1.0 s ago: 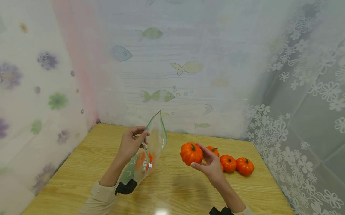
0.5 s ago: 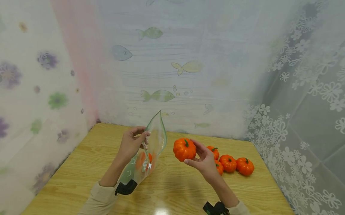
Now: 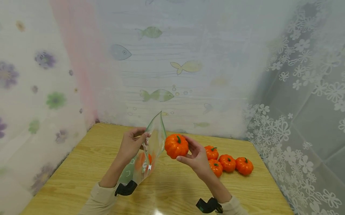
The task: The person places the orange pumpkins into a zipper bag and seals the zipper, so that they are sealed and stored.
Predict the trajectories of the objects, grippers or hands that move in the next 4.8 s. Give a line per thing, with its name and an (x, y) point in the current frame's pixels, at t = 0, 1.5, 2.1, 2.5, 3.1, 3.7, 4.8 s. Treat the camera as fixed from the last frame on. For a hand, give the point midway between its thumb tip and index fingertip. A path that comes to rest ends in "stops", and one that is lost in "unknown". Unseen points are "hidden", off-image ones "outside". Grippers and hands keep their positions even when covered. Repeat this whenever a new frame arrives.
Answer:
small orange pumpkin: (176, 146) (163, 143) stops
right hand: (177, 145) (164, 141) (164, 141) (163, 141) (162, 142) (163, 142) (160, 141)

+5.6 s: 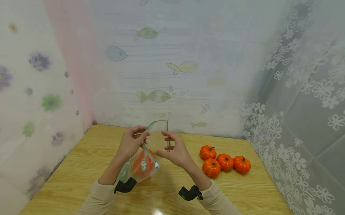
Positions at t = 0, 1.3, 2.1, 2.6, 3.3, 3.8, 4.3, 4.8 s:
small orange pumpkin: (211, 168) (211, 168) (211, 168) (212, 170) (213, 169) (212, 170) (206, 168) (200, 167)
left hand: (148, 131) (145, 131) (143, 131) (141, 131) stops
right hand: (157, 141) (188, 153) (207, 162) (214, 163) (212, 167) (211, 168) (206, 166) (200, 165)

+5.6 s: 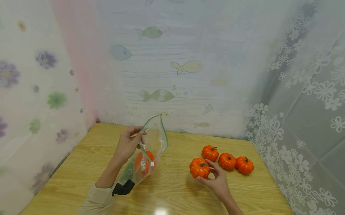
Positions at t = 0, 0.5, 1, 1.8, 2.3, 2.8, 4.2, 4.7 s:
small orange pumpkin: (199, 168) (190, 164) (179, 151) (165, 144) (163, 142) (160, 144) (159, 147) (157, 149)
left hand: (143, 131) (144, 131) (144, 131) (146, 133) (147, 133) (149, 135) stops
right hand: (199, 167) (191, 163) (179, 150) (166, 144) (164, 142) (161, 143) (157, 145) (154, 147)

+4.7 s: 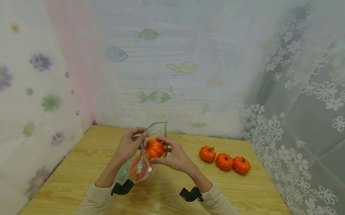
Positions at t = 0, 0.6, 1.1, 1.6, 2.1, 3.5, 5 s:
small orange pumpkin: (154, 150) (154, 150) (152, 150) (151, 150) (151, 150) (147, 150) (148, 153)
small orange pumpkin: (208, 154) (208, 154) (208, 154) (208, 154) (208, 154) (197, 152) (199, 153)
right hand: (151, 148) (152, 147) (159, 141) (177, 139) (195, 145) (204, 154) (199, 150)

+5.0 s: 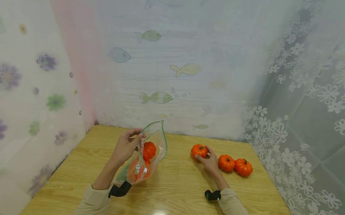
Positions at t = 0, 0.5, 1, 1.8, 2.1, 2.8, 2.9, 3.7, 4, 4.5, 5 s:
small orange pumpkin: (137, 170) (138, 171) (137, 171) (138, 170) (138, 170) (138, 171) (138, 171) (138, 170) (138, 171) (138, 172) (140, 177)
small orange pumpkin: (199, 152) (200, 149) (198, 149) (193, 149) (191, 149) (185, 150) (183, 150) (170, 144) (164, 144) (157, 148) (159, 156)
right hand: (199, 150) (200, 147) (198, 148) (193, 148) (192, 149) (185, 149) (183, 148) (171, 143) (164, 144) (158, 148) (156, 152)

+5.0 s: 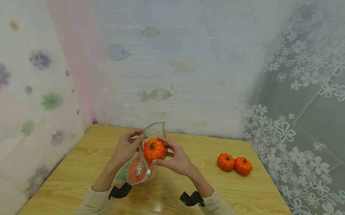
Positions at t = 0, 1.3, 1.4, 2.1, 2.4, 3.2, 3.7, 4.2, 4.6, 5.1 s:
clear zipper bag with green trim: (141, 157) (141, 154) (141, 154) (142, 155) (142, 154) (141, 155) (145, 165) stops
small orange pumpkin: (137, 172) (135, 169) (135, 169) (134, 170) (134, 170) (134, 170) (138, 182) stops
small orange pumpkin: (155, 151) (148, 151) (148, 152) (149, 152) (149, 152) (149, 152) (153, 161) stops
right hand: (153, 148) (153, 148) (153, 148) (171, 147) (181, 150) (217, 160) (233, 163) (228, 163) (226, 162) (223, 161)

